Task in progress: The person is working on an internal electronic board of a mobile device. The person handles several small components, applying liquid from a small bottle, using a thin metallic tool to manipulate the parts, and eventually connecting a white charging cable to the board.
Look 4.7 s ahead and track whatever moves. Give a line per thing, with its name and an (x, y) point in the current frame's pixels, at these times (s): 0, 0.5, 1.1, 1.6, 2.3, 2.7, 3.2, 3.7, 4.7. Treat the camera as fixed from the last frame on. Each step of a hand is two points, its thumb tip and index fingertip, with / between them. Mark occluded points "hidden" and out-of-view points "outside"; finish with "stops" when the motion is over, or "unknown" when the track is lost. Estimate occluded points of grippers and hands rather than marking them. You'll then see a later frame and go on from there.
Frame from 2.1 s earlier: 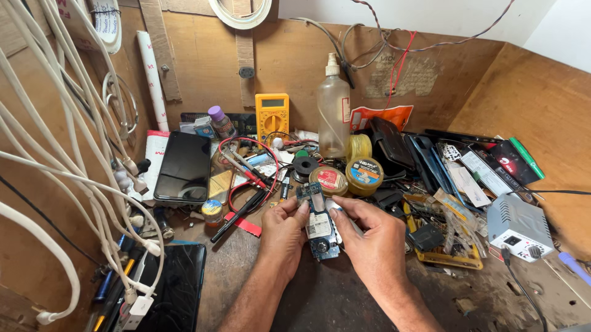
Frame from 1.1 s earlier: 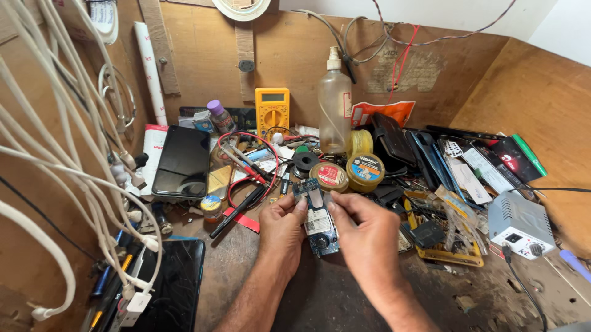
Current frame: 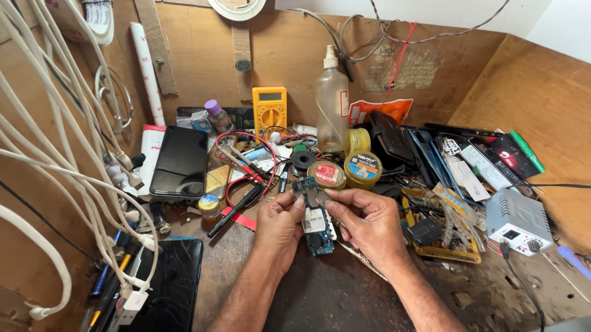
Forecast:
right hand: (329, 206)/(326, 195) (332, 204)/(332, 190) (329, 204)/(331, 191) (330, 205)/(327, 195) (334, 199)/(333, 183) (327, 199)/(328, 184) (327, 201)/(324, 189) (327, 201)/(324, 189) (327, 192)/(327, 177)

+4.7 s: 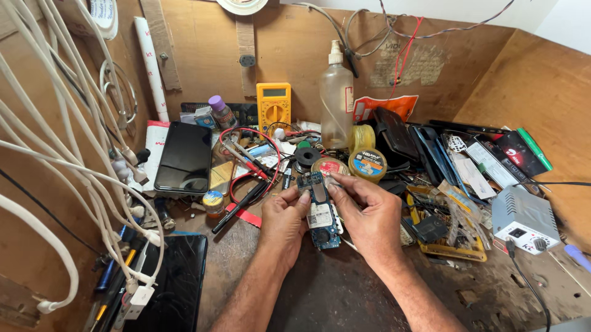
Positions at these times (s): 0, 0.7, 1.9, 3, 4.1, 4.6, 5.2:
flat metal cutter with white and blue label: (344, 194) (341, 189) (349, 201) (342, 205) (351, 198) (375, 208) (378, 207)
right hand: (332, 189)/(332, 174) (333, 188)/(328, 180) (345, 186)/(338, 182) (337, 197)/(331, 186) (347, 187)/(344, 176) (355, 207)/(364, 189) (347, 212)/(350, 197)

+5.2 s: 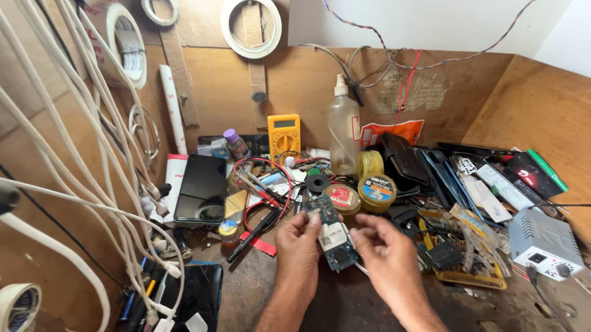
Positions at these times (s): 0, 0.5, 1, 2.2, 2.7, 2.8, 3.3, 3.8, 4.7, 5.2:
blue phone circuit board: (331, 233) (319, 231) (318, 243) (328, 242) (324, 240) stops
worn cleaning toothbrush: (362, 268) (365, 263) (369, 243) (340, 233) (336, 231) (331, 228) (331, 228) (326, 223) (328, 224) (335, 224)
left hand: (317, 212)/(327, 209) (306, 209)/(318, 209) (320, 228)/(324, 222) (329, 227)/(331, 217) (325, 226)/(328, 216) (327, 226)/(329, 216) (322, 222)/(322, 215) stops
right hand: (356, 236)/(359, 221) (362, 269)/(369, 253) (381, 251)/(385, 246) (343, 250)/(344, 208) (337, 250)/(337, 209) (333, 248)/(331, 210) (331, 244)/(331, 206) (329, 244)/(326, 208) (329, 243)/(324, 209) (334, 241)/(334, 201)

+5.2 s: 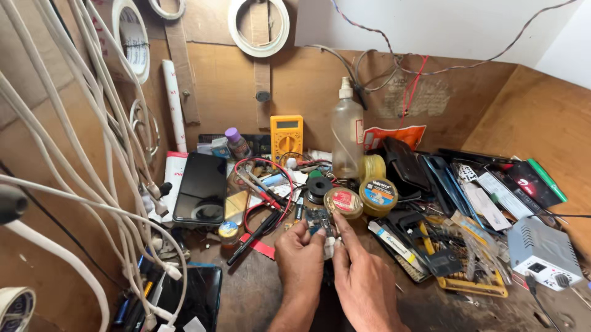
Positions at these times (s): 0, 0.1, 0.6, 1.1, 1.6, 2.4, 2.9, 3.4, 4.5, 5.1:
right hand: (337, 248)/(337, 207) (337, 251)/(335, 211) (332, 245)/(329, 211) (331, 242)/(329, 211) (338, 233)/(338, 205) (332, 241)/(332, 202) (333, 250)/(330, 212) (331, 241)/(332, 206) (334, 245)/(335, 206) (332, 246)/(331, 209)

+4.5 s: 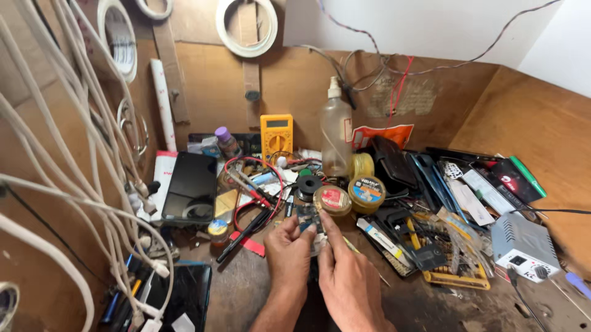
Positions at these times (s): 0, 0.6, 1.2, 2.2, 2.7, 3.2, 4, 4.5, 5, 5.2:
blue phone circuit board: (315, 241) (312, 242) (314, 241) (319, 237) (321, 236) (332, 246) (353, 278) (325, 270) (326, 281) (326, 281)
worn cleaning toothbrush: (327, 227) (323, 228) (324, 225) (367, 224) (395, 250) stops
left hand: (314, 226)/(314, 215) (313, 226)/(314, 215) (314, 225)/(315, 217) (314, 222)/(315, 214) (315, 224)/(313, 207) (323, 232)/(329, 215) (285, 233)/(284, 231) (267, 257)/(265, 249) outside outside
right hand: (323, 240)/(323, 202) (321, 241)/(319, 205) (323, 243)/(321, 204) (370, 232)/(377, 216) (321, 265)/(339, 233) (327, 275)/(361, 228) (368, 246)/(371, 224) (316, 234)/(321, 213) (296, 282)/(297, 264) (264, 331)/(264, 318)

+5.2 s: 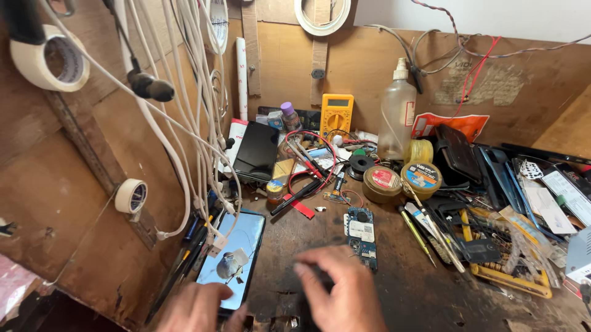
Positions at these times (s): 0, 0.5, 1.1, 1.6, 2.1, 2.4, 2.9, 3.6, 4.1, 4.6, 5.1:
blue-edged smartphone with cracked screen: (231, 259) (233, 257) (252, 256) (264, 241) (263, 242) (264, 246) (261, 236) (249, 221) (244, 238) (237, 233) (237, 233)
white charging cable: hidden hidden (240, 319) (266, 299) (263, 296) (262, 306) hidden hidden (325, 270) (414, 225) (403, 230)
left hand: (244, 305)/(224, 286) (237, 295)/(201, 263) (254, 271)/(251, 253) (278, 280)/(290, 256) (278, 254)/(246, 213) (292, 261)/(231, 213) (285, 253)/(228, 213) (279, 223)/(215, 210) (269, 251)/(216, 220) (261, 271)/(221, 231) (366, 246)/(334, 223)
right hand: (301, 269)/(303, 260) (257, 327)/(268, 331) (246, 323)/(257, 316) (263, 314)/(273, 305) (268, 318)/(277, 312) (265, 313)/(273, 315) (262, 315)/(275, 321) (264, 288)/(264, 292) (324, 277)/(315, 269) (413, 225)/(406, 224) (404, 234)/(404, 235)

